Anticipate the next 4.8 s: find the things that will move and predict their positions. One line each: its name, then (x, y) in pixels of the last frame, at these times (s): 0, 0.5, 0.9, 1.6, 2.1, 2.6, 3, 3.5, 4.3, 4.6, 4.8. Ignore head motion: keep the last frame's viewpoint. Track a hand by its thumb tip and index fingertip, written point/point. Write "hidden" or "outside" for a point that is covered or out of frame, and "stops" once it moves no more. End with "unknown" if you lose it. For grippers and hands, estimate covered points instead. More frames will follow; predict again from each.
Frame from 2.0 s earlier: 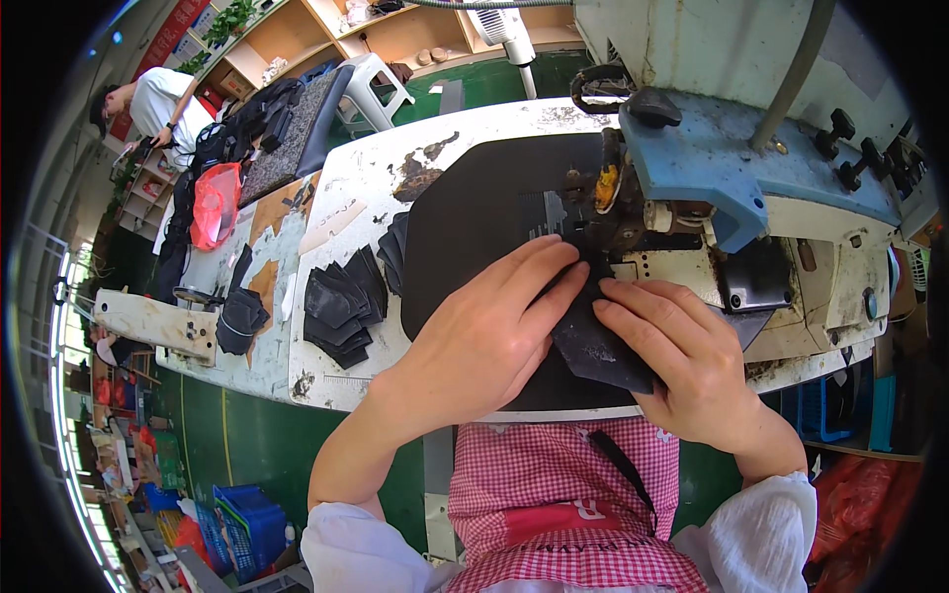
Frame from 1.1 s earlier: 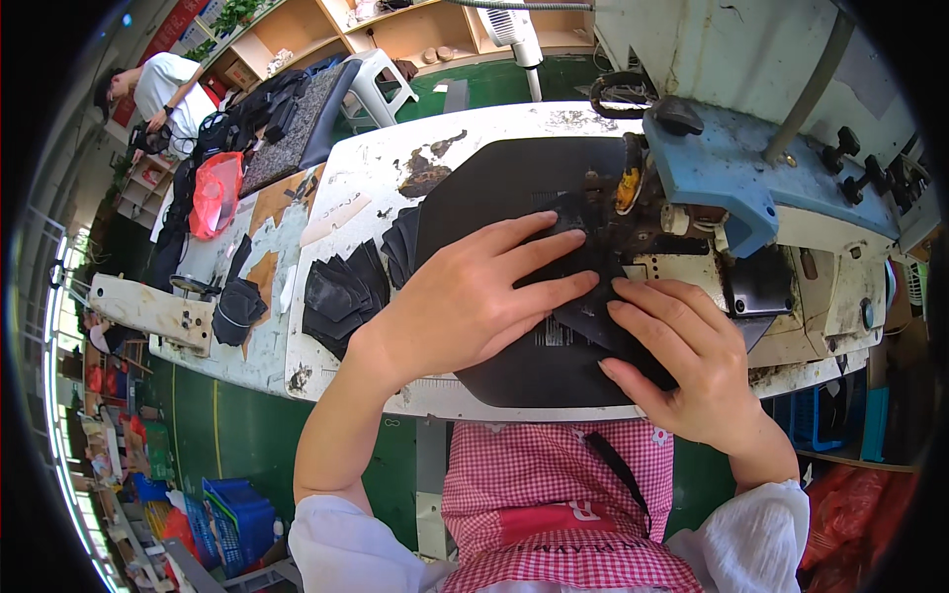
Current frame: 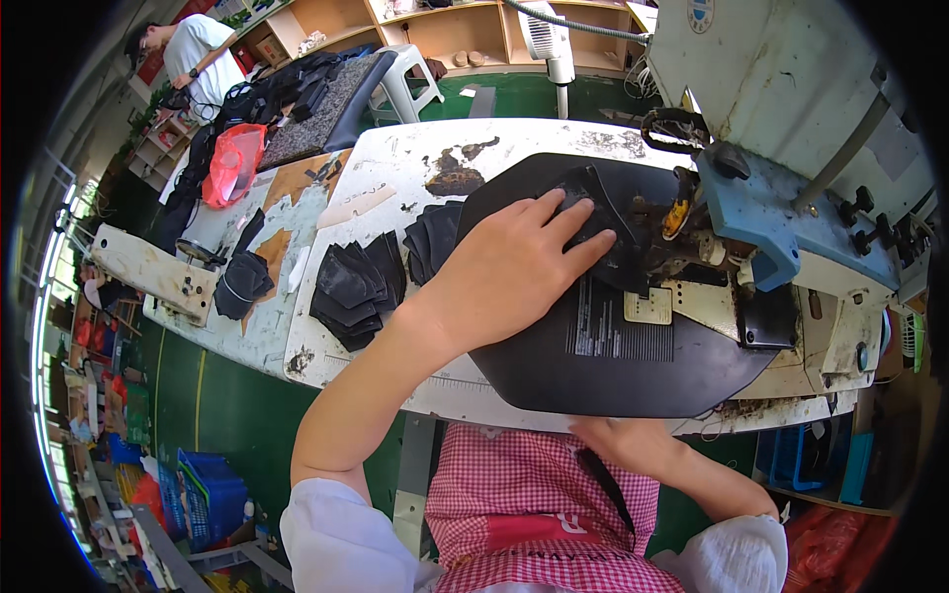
black leather piece: (605, 225) (357, 193) (348, 282) (348, 282) (348, 282) (348, 282) (348, 282) (348, 282) (348, 282) hidden hidden
black leather piece: hidden hidden hidden (621, 347) (623, 348) (615, 326) (613, 302) (612, 257) (547, 183) (351, 282) (351, 282)
black leather piece: hidden hidden hidden hidden hidden hidden hidden hidden hidden (576, 488) (627, 339)
left hand: (566, 265)/(601, 233) (348, 237)/(357, 198) (574, 441)/(586, 408) (542, 355)/(603, 311) (549, 340)/(611, 295) (544, 349)/(606, 297) (544, 332)/(607, 296) (541, 282)/(603, 264) (498, 205)/(529, 170) (334, 295)/(335, 267) (491, 371)/(499, 303)
right hand: (579, 436)/(571, 414) (580, 415)/(578, 391) (596, 403)/(592, 391) (649, 377)/(630, 331) (658, 371)/(638, 326) (648, 381)/(633, 325) (628, 379)/(637, 333) (589, 410)/(588, 390) (591, 399)/(578, 379) (605, 487)/(593, 486) (654, 391)/(647, 366)

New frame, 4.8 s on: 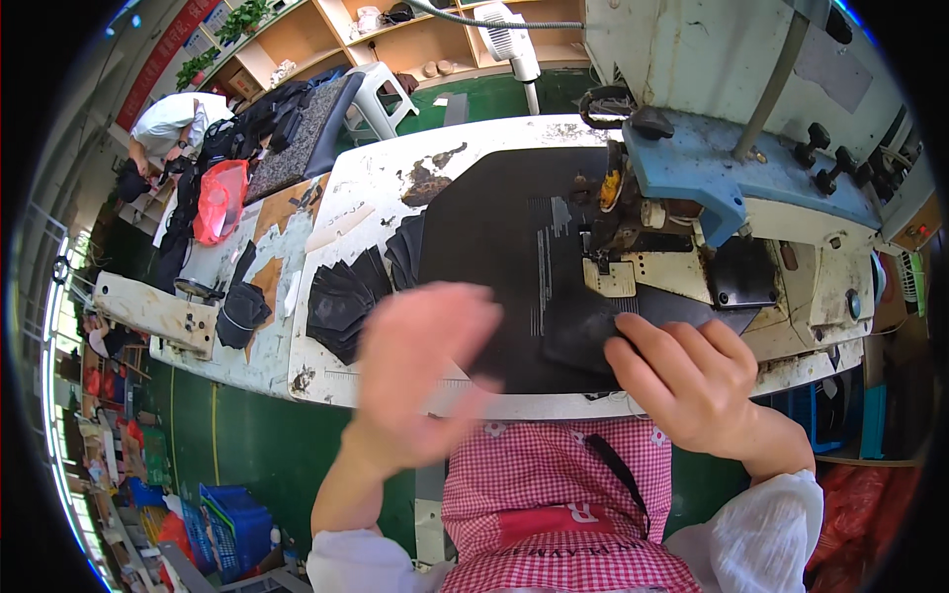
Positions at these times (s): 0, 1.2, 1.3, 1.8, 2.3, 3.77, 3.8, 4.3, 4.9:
black leather piece: (581, 319) (589, 309) (586, 300) (574, 269) (562, 236) (334, 300) stops
black leather piece: hidden hidden hidden hidden hidden (592, 337) (592, 336) (585, 325) (578, 278)
left hand: (473, 367)/(469, 301) (526, 329)/(576, 277) (525, 332)/(579, 290) (519, 297)/(572, 272) (520, 266)/(567, 238) (521, 334)/(572, 284) (521, 333)/(572, 282) (521, 329)/(570, 274) (520, 303)/(576, 274)
right hand: (634, 369)/(620, 345) (636, 350)/(607, 304) (633, 350)/(608, 304) (618, 353)/(614, 315) (576, 422)/(575, 383) (634, 353)/(599, 314) (634, 352)/(599, 312) (637, 355)/(602, 310) (615, 348)/(606, 312)

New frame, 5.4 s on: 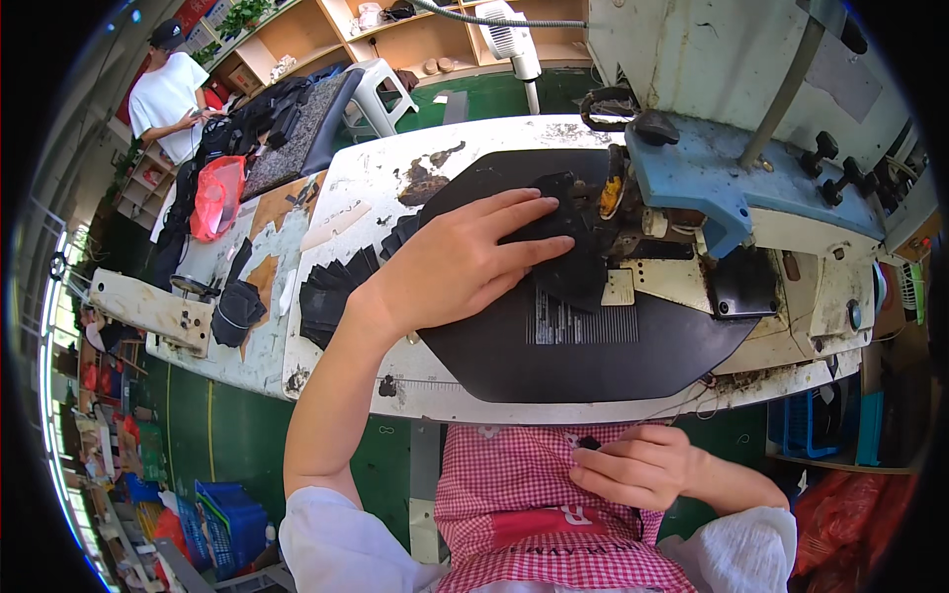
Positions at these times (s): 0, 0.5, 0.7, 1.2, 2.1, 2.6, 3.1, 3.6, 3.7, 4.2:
black leather piece: (572, 242) (518, 176) (450, 219) (348, 293) hidden hidden hidden hidden hidden hidden
stack of black leather pieces: (335, 299) (335, 299) (335, 299) (335, 299) (319, 294) (263, 312) (300, 313) (315, 327) (322, 331) (333, 355)
white elastic band: hidden hidden hidden hidden (377, 268) (390, 281) (360, 284) hidden hidden hidden
left hand: (514, 264)/(570, 241) (489, 199)/(517, 174) (345, 178)/(361, 146) (340, 359)/(341, 286) (351, 319)/(370, 285) (319, 325)/(309, 313) (336, 322)/(330, 299) (344, 352)/(314, 314) (353, 359)/(321, 315) (346, 382)/(356, 339)
right hand: (600, 469)/(580, 462) (654, 402)/(657, 387) (646, 376)/(653, 369) (538, 374)/(535, 371) (394, 271)/(379, 261) (409, 278)/(389, 270) (366, 288)/(369, 273) (363, 330)/(374, 313) (371, 333)/(380, 319) (351, 318)/(345, 305)

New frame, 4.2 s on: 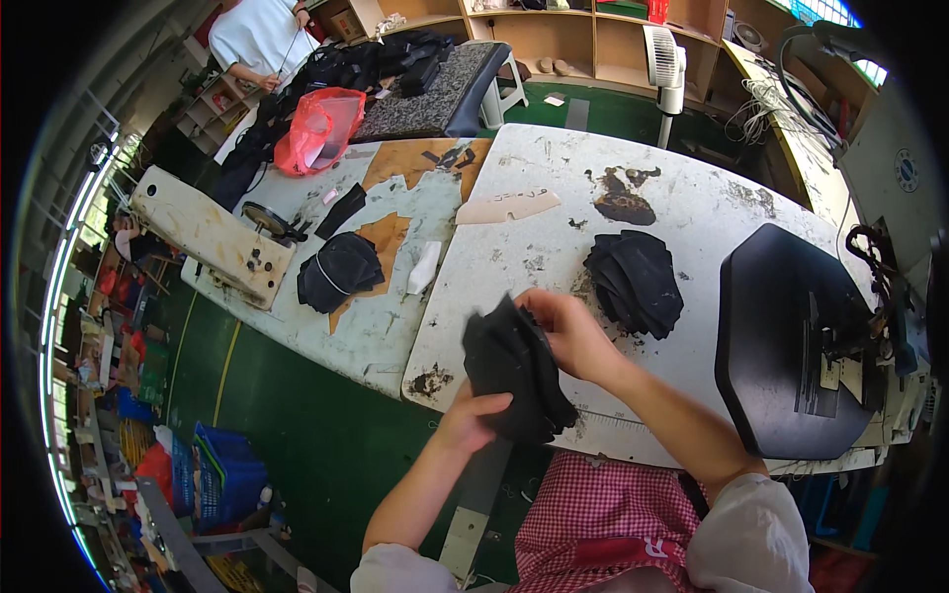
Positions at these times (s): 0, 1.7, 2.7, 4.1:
stack of black leather pieces: (516, 374) (473, 307) stops
stack of black leather pieces: (635, 282) (666, 368) hidden hidden
black leather piece: hidden (619, 505) (776, 413) (786, 366)
left hand: (495, 399)/(503, 347) (647, 378)/(623, 325) (741, 389)/(792, 365) (734, 403)/(792, 356)
right hand: (516, 325)/(510, 308) (655, 523)/(635, 523) (794, 417)/(806, 386) (792, 423)/(807, 391)

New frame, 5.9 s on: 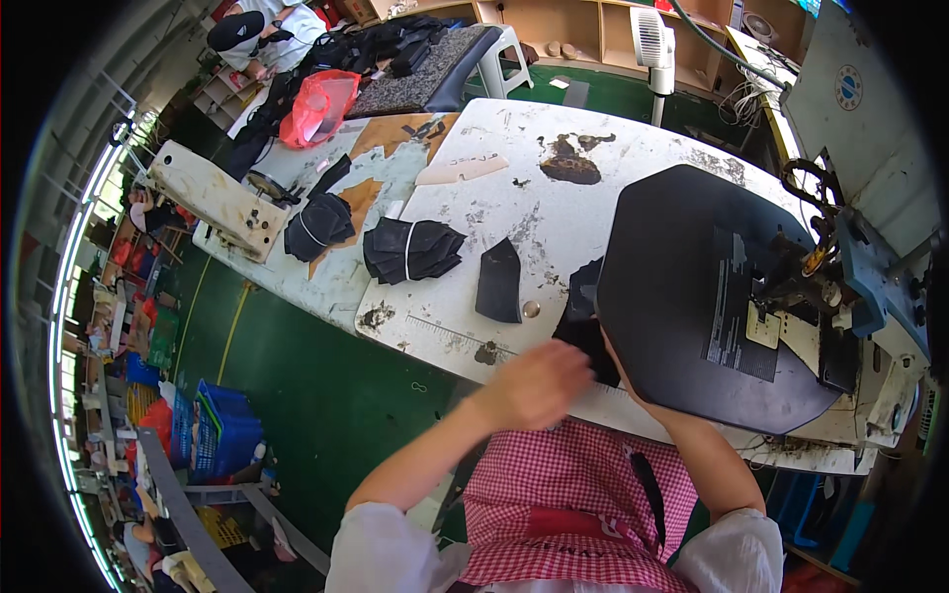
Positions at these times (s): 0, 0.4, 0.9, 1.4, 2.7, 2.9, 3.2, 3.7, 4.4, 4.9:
black leather piece: hidden (722, 418) (708, 368) (713, 368) (722, 306) (724, 296) (731, 270) (733, 231) (508, 269) (508, 269)
black leather piece: hidden hidden hidden hidden hidden hidden hidden (609, 417) (640, 409) (732, 383)
left hand: (561, 384)/(584, 361) (571, 394)/(592, 366) (611, 329)/(644, 279) (661, 324)/(724, 312) (661, 337)/(720, 316) (665, 323)/(716, 313) (673, 296)/(722, 289) (683, 243)/(724, 236) (613, 437)/(634, 411) (678, 373)/(731, 341)
right hand: (613, 347)/(609, 323) (712, 492)/(709, 493) (725, 425)/(737, 400) (736, 383)/(740, 343) (590, 365)/(583, 344) (588, 361)/(581, 340) (588, 360)/(582, 340) (629, 429)/(626, 419) (648, 421)/(642, 395) (731, 423)/(729, 382)

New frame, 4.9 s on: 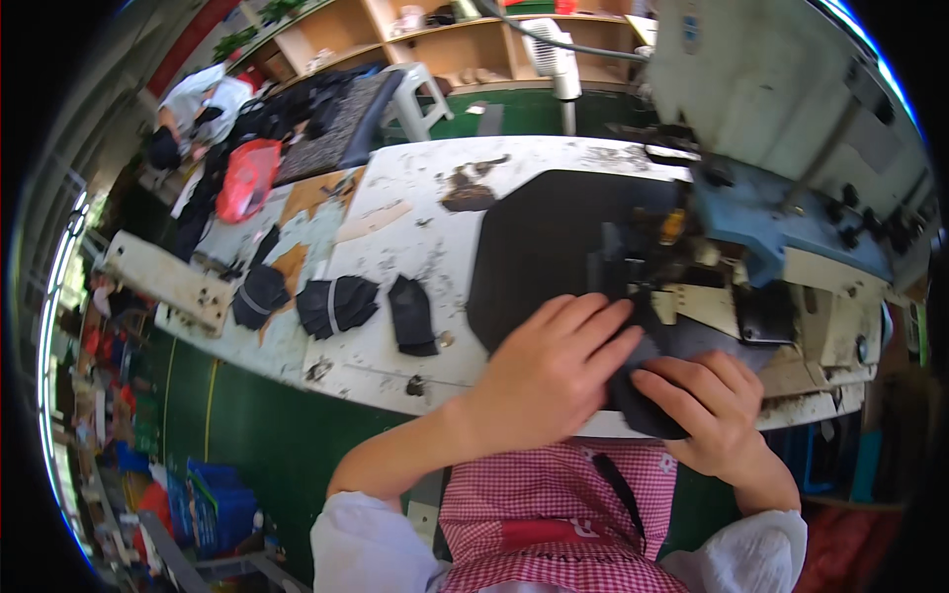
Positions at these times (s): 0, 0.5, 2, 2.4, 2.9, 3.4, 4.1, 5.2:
black leather piece: (647, 371) (630, 359) (618, 304) (625, 289) (629, 256) (543, 200) (432, 308) (432, 308)
black leather piece: hidden (566, 418) (566, 418) (566, 418) (544, 426) (565, 424) (615, 439) (599, 352)
left hand: (587, 374)/(633, 331) (558, 332)/(615, 305) (558, 327)/(622, 283) (563, 338)/(621, 302) (570, 298)/(620, 273) (487, 217)/(520, 188) (559, 470)/(579, 456) (552, 350)/(621, 302)
right hand: (660, 409)/(641, 371) (655, 374)/(639, 332) (643, 372)/(647, 331) (657, 355)/(657, 331) (556, 449)/(540, 417) (563, 434)/(554, 405) (636, 451)/(615, 432) (639, 373)/(639, 328)

